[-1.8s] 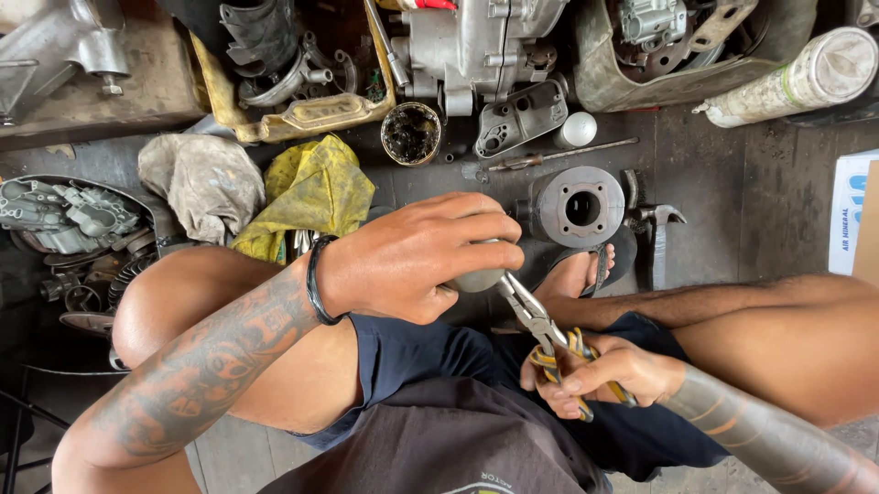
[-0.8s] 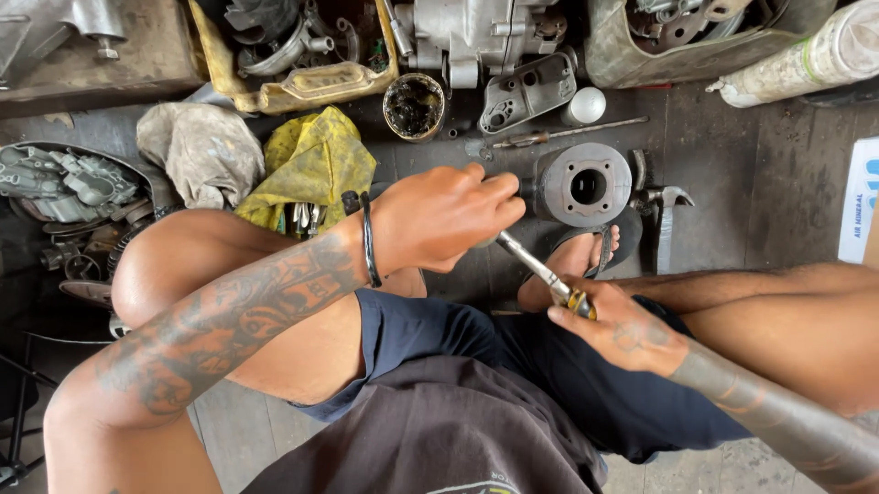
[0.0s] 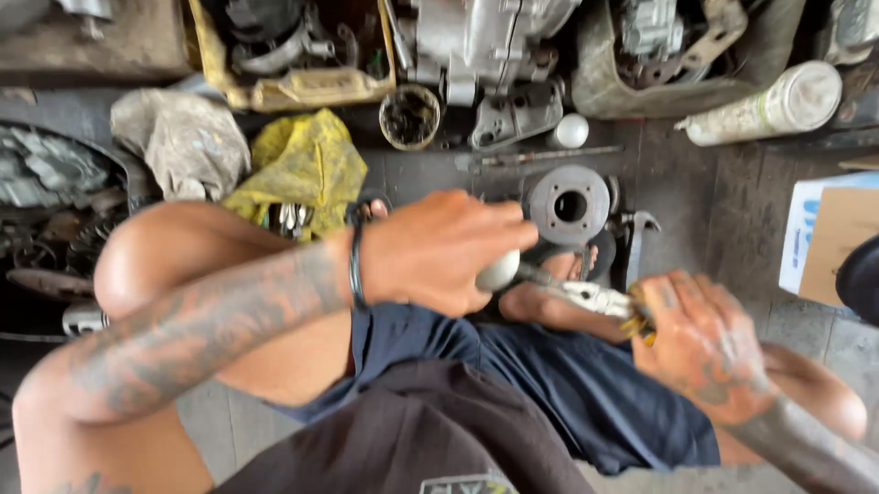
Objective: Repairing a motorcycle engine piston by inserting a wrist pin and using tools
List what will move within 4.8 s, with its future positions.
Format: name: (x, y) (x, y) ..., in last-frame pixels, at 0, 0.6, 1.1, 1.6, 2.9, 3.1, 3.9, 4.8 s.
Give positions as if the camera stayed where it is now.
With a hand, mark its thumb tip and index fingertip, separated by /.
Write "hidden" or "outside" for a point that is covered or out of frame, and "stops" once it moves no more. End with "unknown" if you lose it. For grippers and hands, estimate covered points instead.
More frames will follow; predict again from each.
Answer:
metal piston: (497, 268) (432, 168) (443, 127) (482, 149) (494, 240) (518, 257) (540, 264) (553, 283)
steel wrist pin: (536, 276) (474, 124) hidden hidden (542, 202) (566, 223) (583, 236) hidden
yellow-handled needle-nose pliers: (611, 302) (751, 213) (667, 224) (659, 228) (668, 217) stops
left hand: (481, 278)/(500, 246) (430, 168)/(452, 147) (389, 101)/(469, 102) (418, 120)/(507, 135) (484, 173)/(511, 237) (515, 190)/(517, 252) (537, 190)/(550, 282) (545, 206)/(564, 300)
right hand: (642, 316)/(648, 290) (752, 242)/(781, 227) (670, 251)/(686, 238) (650, 258)/(676, 245) (635, 195)/(647, 170) (578, 231)/(598, 197) (575, 227)/(579, 222) (583, 235)/(586, 226)

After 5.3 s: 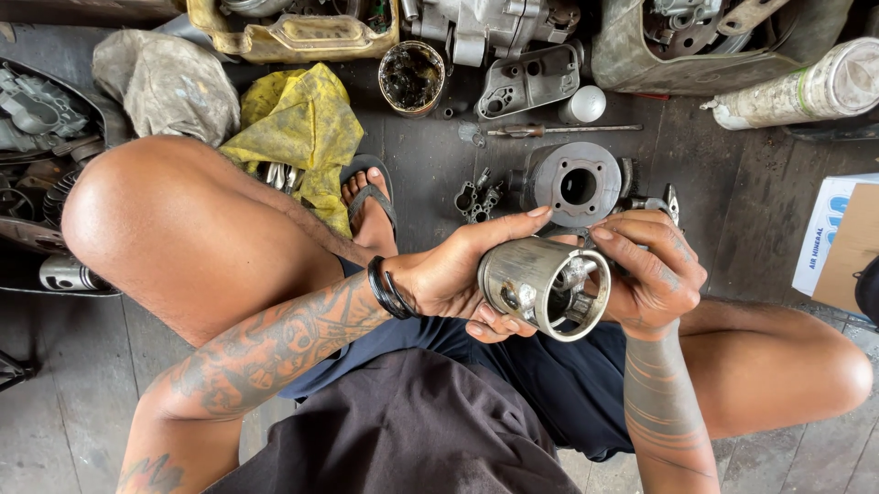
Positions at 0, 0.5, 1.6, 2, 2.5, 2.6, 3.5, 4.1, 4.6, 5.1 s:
metal piston: (544, 287) (542, 288) (545, 289) (570, 211) (578, 175) (570, 171) (566, 166) stops
long screwdriver: (560, 130) (560, 130) (560, 130) (560, 130) (560, 130) (560, 130) (560, 130) (560, 130) (656, 126) (674, 115)
left hand: (546, 195)/(547, 303) (547, 196)/(545, 299) (551, 206)/(561, 291) (575, 164)/(559, 217) (570, 142)/(533, 156) (550, 164)/(535, 135) (491, 165)/(502, 116) (451, 162)/(452, 137) (478, 150)/(486, 134) (689, 108)/(687, 54)
right hand: (581, 246)/(592, 233) (583, 242)/(592, 235) (594, 243)/(597, 237) (576, 242)/(594, 176) (568, 200)/(598, 153) (560, 195)/(585, 149) (609, 168)/(614, 152) (589, 145)/(590, 131) (743, 150)/(752, 167) (640, 199)/(637, 197)

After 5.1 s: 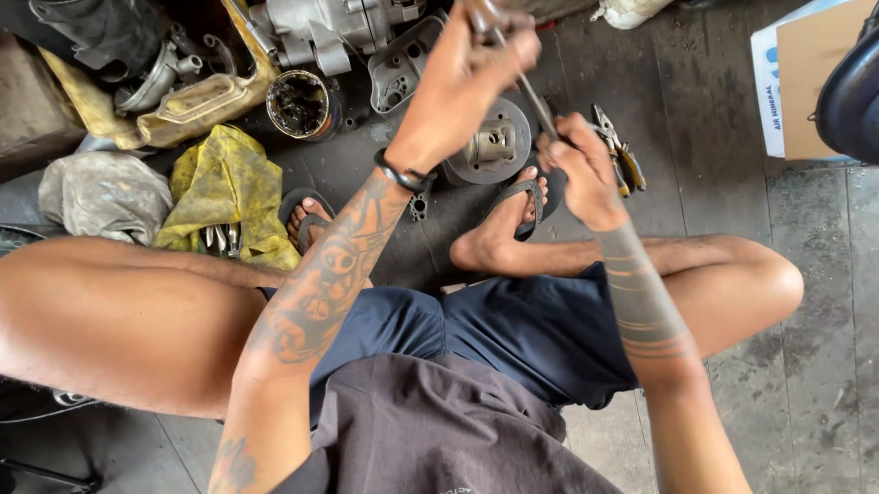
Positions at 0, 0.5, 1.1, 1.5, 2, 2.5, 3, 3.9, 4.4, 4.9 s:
claw hammer: (578, 149) (578, 149) (578, 149) (578, 149) (585, 155) (752, 110) (757, 127) (635, 70) (599, 93) (589, 112)
long screwdriver: (519, 75) (532, 55) (544, 94) (532, 104) (543, 104) (544, 111) (541, 115) (540, 120) (537, 126) (532, 154)
left hand: (527, 65)/(512, 11) (542, 71)/(540, 15) (536, 126)/(543, 80) (527, 132)/(532, 89) (536, 131)/(543, 86) (544, 135)/(545, 94) (538, 141)/(542, 100) (531, 146)/(540, 104) (529, 150)/(540, 105) (516, 168)/(531, 125)
right hand: (559, 150)/(556, 149) (496, 142)/(499, 124) (548, 146)/(547, 114) (612, 189)/(633, 164) (577, 199)/(596, 191) (685, 163)/(747, 89) (652, 176)/(697, 108) (625, 182)/(649, 122) (613, 183)/(627, 125) (608, 201)/(616, 145)

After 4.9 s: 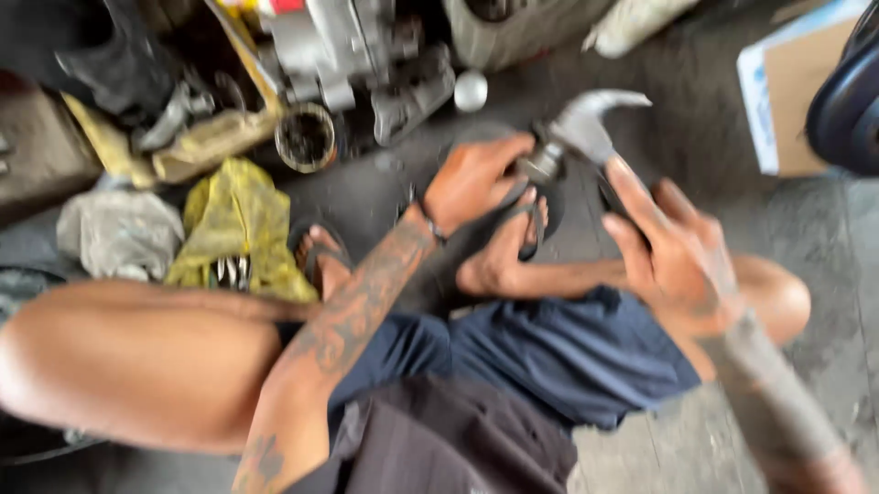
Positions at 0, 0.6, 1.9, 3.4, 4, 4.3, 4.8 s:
metal piston: hidden hidden (494, 145) (465, 214) (265, 206) (285, 191) (299, 188)
claw hammer: (602, 151) (649, 102) (625, 145) stops
long screwdriver: (540, 162) (516, 134) (393, 124) (371, 150) stops
finned engine cylinder block: (506, 160) (506, 160) (506, 160) (506, 160) (495, 151) (493, 149) (548, 132)
left hand: (523, 175)/(538, 131) (520, 153)/(523, 115) (390, 153)/(384, 125) (455, 257)/(460, 177) (288, 254)/(258, 194) (296, 242)/(267, 181) (314, 237)/(285, 176)
right hand: (620, 210)/(627, 155) (635, 139)/(668, 92) (509, 169)/(511, 118) (510, 184)/(452, 226) (496, 203)/(504, 159) (510, 184)/(530, 148) (546, 149)/(571, 133)

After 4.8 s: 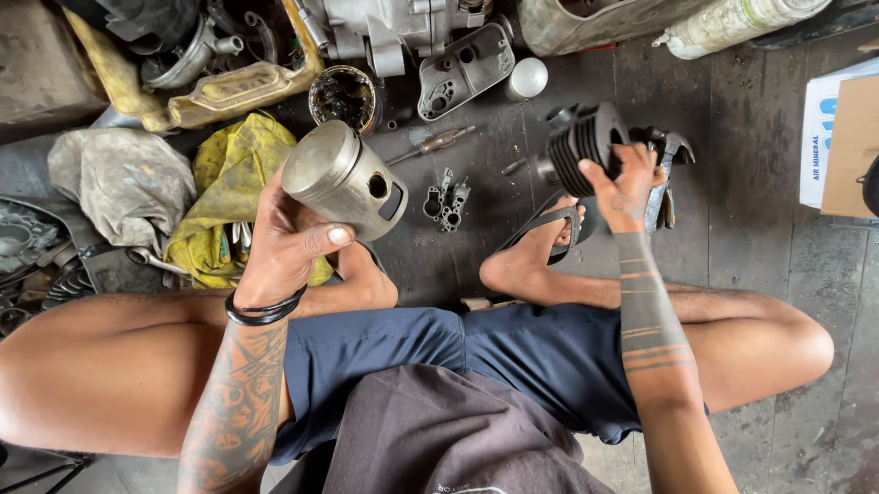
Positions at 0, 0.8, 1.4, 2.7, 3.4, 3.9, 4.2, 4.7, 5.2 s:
metal piston: (343, 181) (360, 180) (362, 198) (527, 202) (522, 236) (480, 234) (438, 197) (523, 232) (380, 175)
steel wrist pin: (514, 166) (514, 166) hidden (664, 267) (680, 306) outside (697, 268) (641, 177) (764, 145)
finned engine cylinder block: (584, 150) (573, 152) (603, 170) stops
left hand: (353, 235)/(330, 166) (371, 240)/(349, 164) (370, 249)/(354, 186) (533, 273)/(531, 151) (519, 313)/(528, 184) (460, 301)/(481, 182) (417, 280)/(434, 145) (491, 294)/(521, 181) (373, 242)/(387, 119)
right hand: (577, 165)/(605, 153) (532, 188)/(566, 169) (502, 176)/(504, 160) (675, 265)/(696, 264) (672, 309)/(705, 297) outside (705, 279)/(738, 246) (659, 188)/(683, 161) (763, 159)/(800, 149)

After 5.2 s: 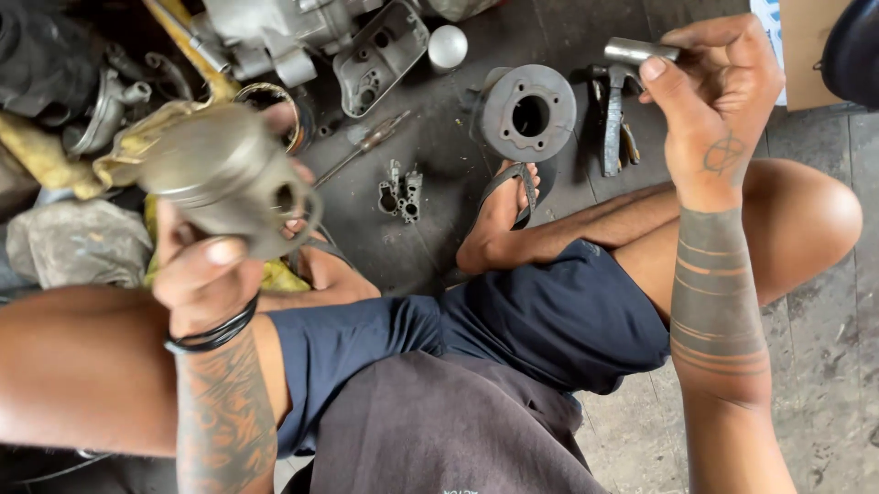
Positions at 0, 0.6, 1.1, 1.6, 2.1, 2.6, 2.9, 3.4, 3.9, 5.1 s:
metal piston: (231, 178) (178, 151) (224, 224) (256, 192) (192, 153) (281, 159) (367, 193) stops
steel wrist pin: (640, 52) (652, 80) (611, 82) (599, 50) (602, 14) (549, 99) (467, 207) (439, 220) (437, 223) (444, 210)
left hand: (242, 250)/(224, 118) (168, 180)/(177, 100) (223, 267)/(212, 190) (260, 239)/(238, 160) (186, 201)/(181, 141) (263, 203)/(287, 140) (340, 234)/(365, 158) (350, 242)/(365, 174) (364, 245)/(364, 183) (381, 248)/(357, 176)
right hand: (647, 68)/(678, 47) (655, 97)/(679, 78) (615, 94)/(638, 61) (610, 73)/(642, 29) (623, 39)/outside (562, 120)/(597, 81) (488, 213)/(503, 193) (469, 229)/(474, 216) (464, 229)/(468, 221) (446, 219)/(440, 187)

